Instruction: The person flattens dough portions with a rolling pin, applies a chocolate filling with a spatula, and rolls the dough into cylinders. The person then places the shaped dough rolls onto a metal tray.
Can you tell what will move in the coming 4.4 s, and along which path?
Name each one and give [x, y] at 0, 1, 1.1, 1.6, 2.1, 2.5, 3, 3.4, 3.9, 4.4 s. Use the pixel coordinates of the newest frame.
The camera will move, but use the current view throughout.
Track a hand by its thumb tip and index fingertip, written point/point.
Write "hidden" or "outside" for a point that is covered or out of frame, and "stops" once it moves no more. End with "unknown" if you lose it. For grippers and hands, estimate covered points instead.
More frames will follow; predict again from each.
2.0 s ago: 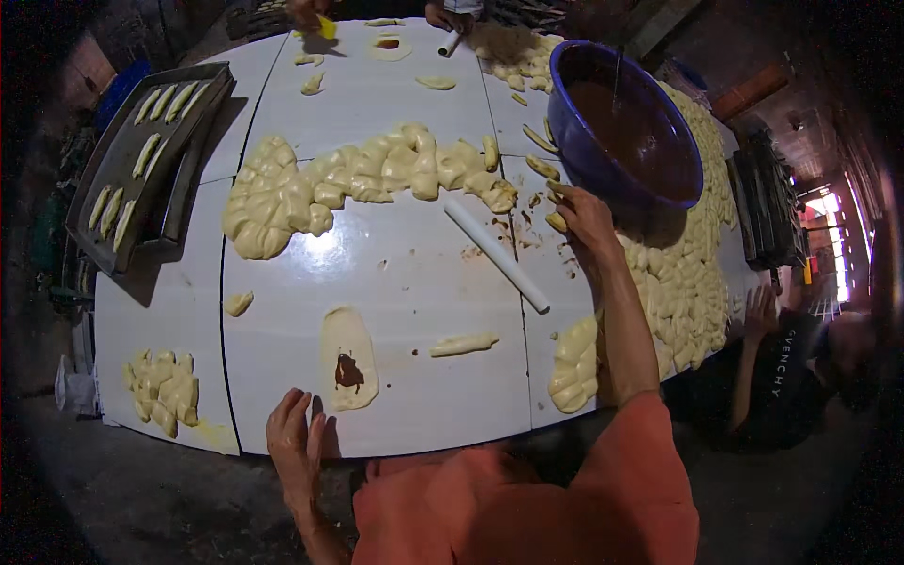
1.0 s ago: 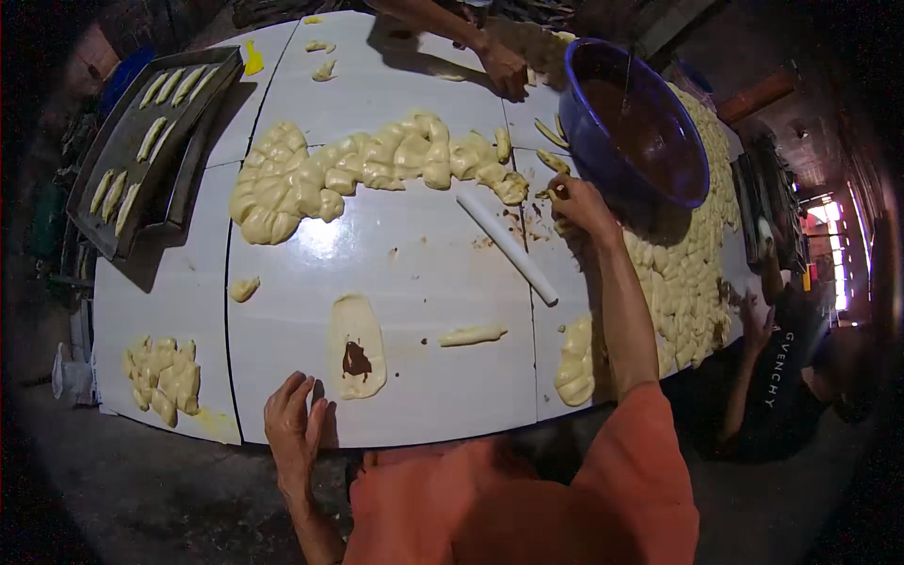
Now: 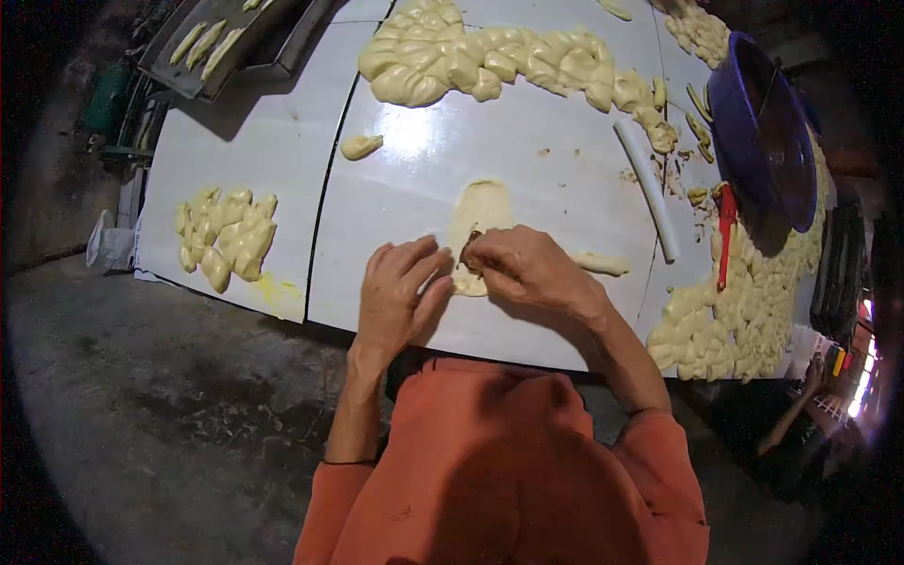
chocolate-filled dough piece: [480, 233] [480, 233] [480, 233] [482, 234] [482, 232] [486, 223] [482, 217] [489, 215] [484, 220] [486, 207]
left hand: [445, 283]/[444, 252] [453, 290]/[460, 271] [447, 297]/[454, 281] [446, 245]/[447, 230] [467, 268]/[461, 251] [460, 258]/[467, 239] [454, 242]/[453, 221] [461, 237]/[464, 215] [470, 258]/[469, 176] [463, 234]/[469, 210]
right hand: [490, 269]/[479, 255] [497, 286]/[496, 267] [499, 298]/[500, 279] [519, 255]/[519, 251] [490, 265]/[503, 255] [510, 253]/[514, 232] [503, 245]/[512, 237] [511, 223]/[524, 215] [502, 242]/[522, 183] [511, 234]/[513, 218]

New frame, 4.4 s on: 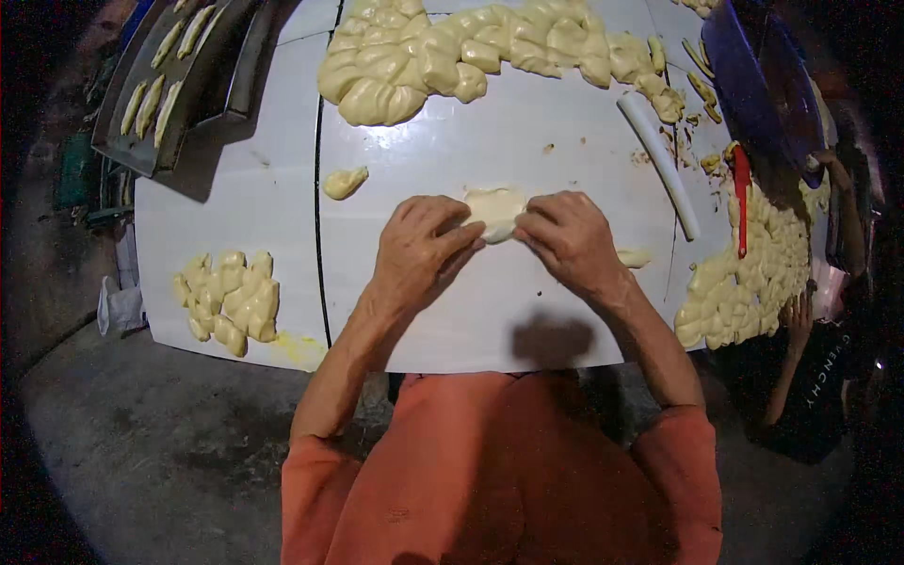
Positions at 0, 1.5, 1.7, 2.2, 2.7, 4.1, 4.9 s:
chocolate-filled dough piece: [494, 218] [487, 196] [528, 203] [577, 218] [577, 217] [581, 228] [256, 152]
rolled dough cylinder: [631, 258] [631, 258] [631, 258] [631, 258] [623, 249] [588, 241] [249, 168]
left hand: [475, 249]/[477, 225] [471, 205]/[469, 187] [509, 215]/[507, 195] [563, 257]/[570, 228] [587, 267]/[590, 246] [552, 239]/[558, 222] [231, 198]/[231, 166]
right hand: [525, 240]/[525, 223] [513, 206]/[508, 188] [560, 211]/[555, 195] [614, 253]/[619, 217] [630, 259]/[634, 238] [604, 248]/[601, 225] [301, 140]/[285, 117]

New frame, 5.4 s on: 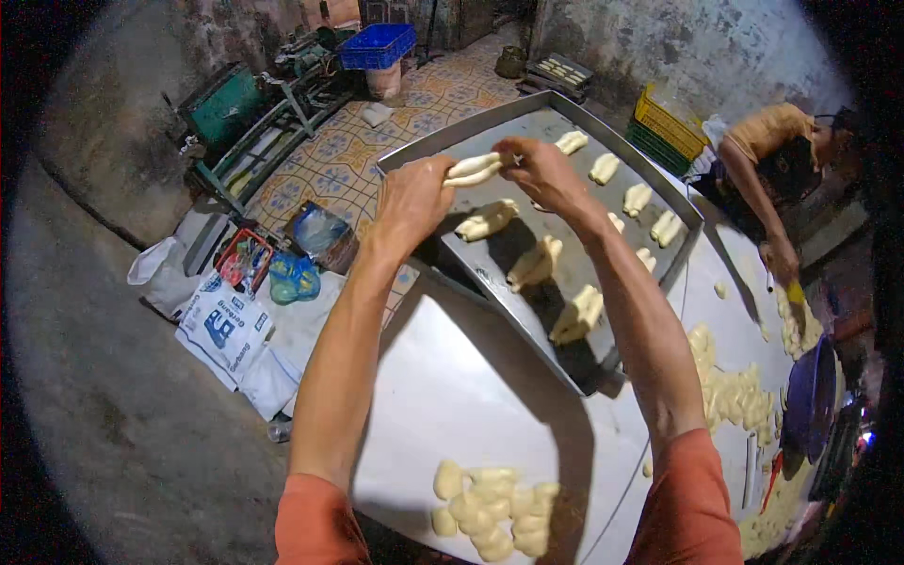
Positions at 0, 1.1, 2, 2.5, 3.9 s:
chocolate-filled dough piece: [473, 165] [451, 176] stops
rolled dough cylinder: [476, 177] [454, 187] stops
left hand: [449, 186]/[449, 165] [424, 222]/[410, 180] [272, 411]/[261, 373] [371, 517]/[349, 482] [498, 559]/[486, 529]
right hand: [502, 174]/[493, 149] [545, 202]/[546, 189] [562, 444]/[551, 420] outside/[552, 545] [672, 515]/[704, 498]

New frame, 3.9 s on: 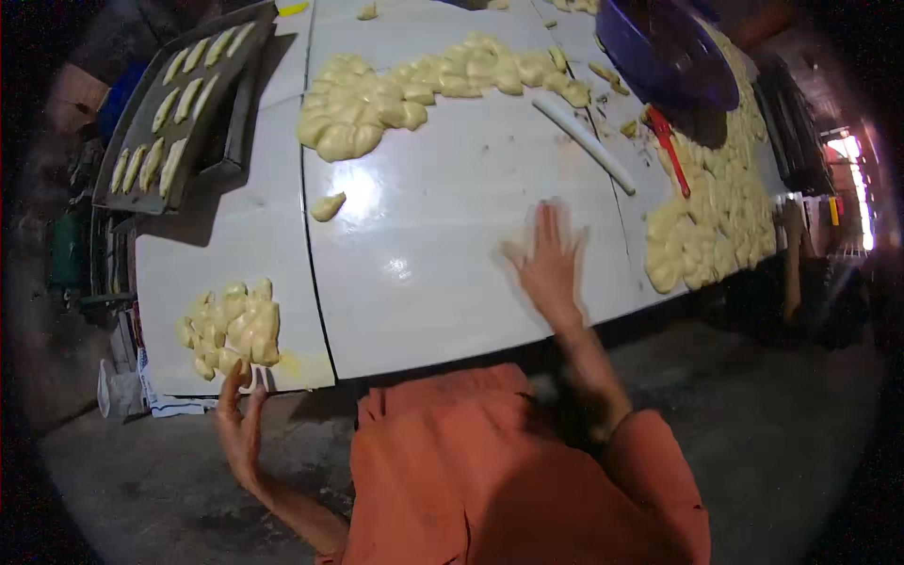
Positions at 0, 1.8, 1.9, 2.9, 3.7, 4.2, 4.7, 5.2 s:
white rolling pin: [586, 143] [586, 143] [586, 143] [586, 143] [586, 143] [586, 143] [549, 137] [458, 220]
pale dough portion: [264, 346] [266, 315] [268, 309] [303, 288] [438, 232] [455, 230] stops
left hand: [260, 388]/[241, 364] [265, 312]/[257, 293] [264, 312]/[258, 295] [305, 303]/[302, 292] [440, 299]/[427, 249] [477, 312]/[458, 253] [460, 291]/[425, 234] [420, 220]/[396, 191]
right hand: [499, 247]/[541, 206] [274, 309]/[280, 296] [279, 302]/[285, 297] [314, 297]/[312, 293] [448, 240]/[451, 198] [473, 290]/[467, 234] [574, 174]/[580, 153] [469, 201]/[469, 163]

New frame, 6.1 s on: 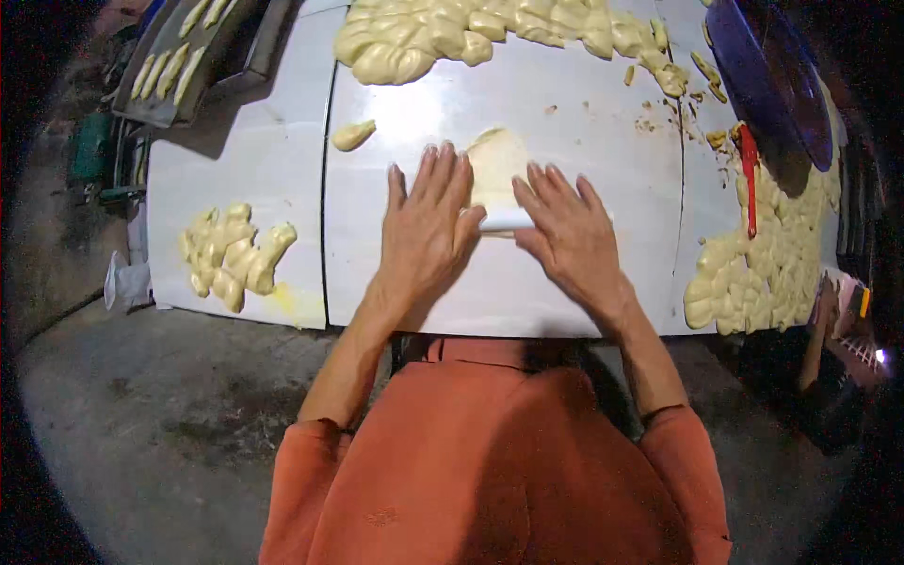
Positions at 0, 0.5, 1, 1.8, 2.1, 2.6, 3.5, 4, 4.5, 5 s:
white rolling pin: [506, 219] [502, 195] [523, 130] [531, 110] [531, 110] [531, 110] [594, 135] [609, 163] [618, 195] [615, 268]
pale dough portion: [280, 239] [280, 239] [280, 239] [269, 255] [452, 194] [604, 213] [609, 201] stops
left hand: [479, 211]/[463, 159] [480, 205]/[464, 148] [436, 182]/[400, 123] [288, 260]/[249, 234] [283, 259]/[248, 232] [587, 286]/[591, 229] [590, 270]/[576, 205] [583, 125]/[560, 80] [602, 167]/[594, 103] [589, 279]/[579, 225]
right hand: [519, 237]/[520, 181] [536, 218]/[527, 176] [571, 127]/[575, 99] [298, 256]/[290, 241] [457, 204]/[454, 191] [616, 226]/[615, 189] [626, 181]/[622, 145] [618, 126]/[636, 91] [629, 219]/[626, 169] [618, 282]/[623, 248]

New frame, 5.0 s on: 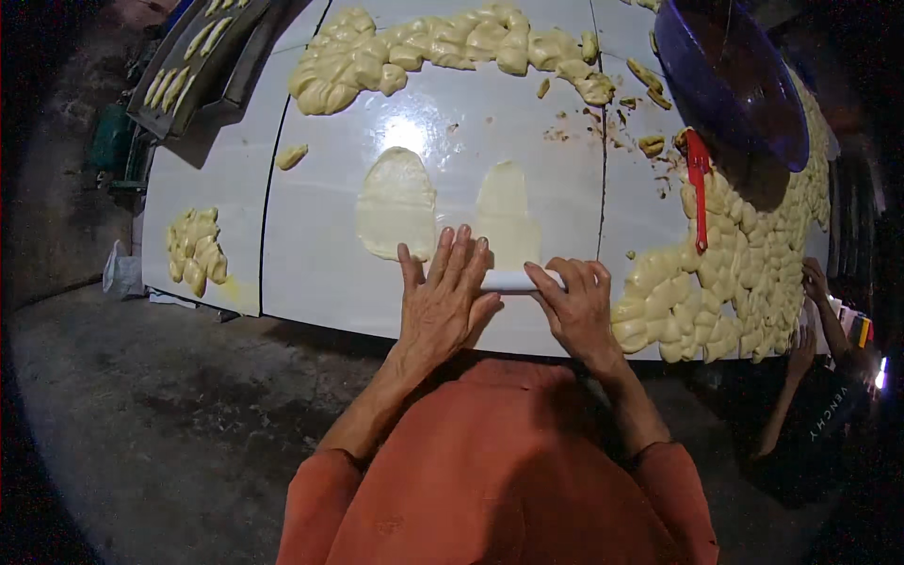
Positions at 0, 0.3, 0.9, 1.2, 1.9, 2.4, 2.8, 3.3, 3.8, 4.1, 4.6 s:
white rolling pin: [511, 281] [506, 246] [492, 156] [548, 121] [570, 142] stops
red spatula: [699, 185] [699, 185] [699, 185] [699, 185] [691, 186] [729, 93] [723, 110] [735, 108] [595, 222] [565, 214] [568, 214]
left hand: [493, 294]/[478, 240] [491, 256]/[468, 203] [482, 92]/[472, 53] [488, 191]/[480, 144] [495, 272]/[482, 220] [497, 320]/[481, 270] [497, 324]/[480, 273] [492, 320]/[486, 281] [501, 312]/[492, 274] [506, 313]/[500, 273] [507, 313]/[501, 272]
right hand: [531, 300]/[528, 263] [523, 258]/[531, 212] [527, 158]/[530, 123] [537, 183]/[547, 144] [692, 200]/[701, 194] [736, 94]/[736, 88] [717, 105]/[713, 103] [731, 97]/[723, 98] [600, 225]/[594, 207] [562, 232]/[560, 213] [567, 228]/[571, 211]

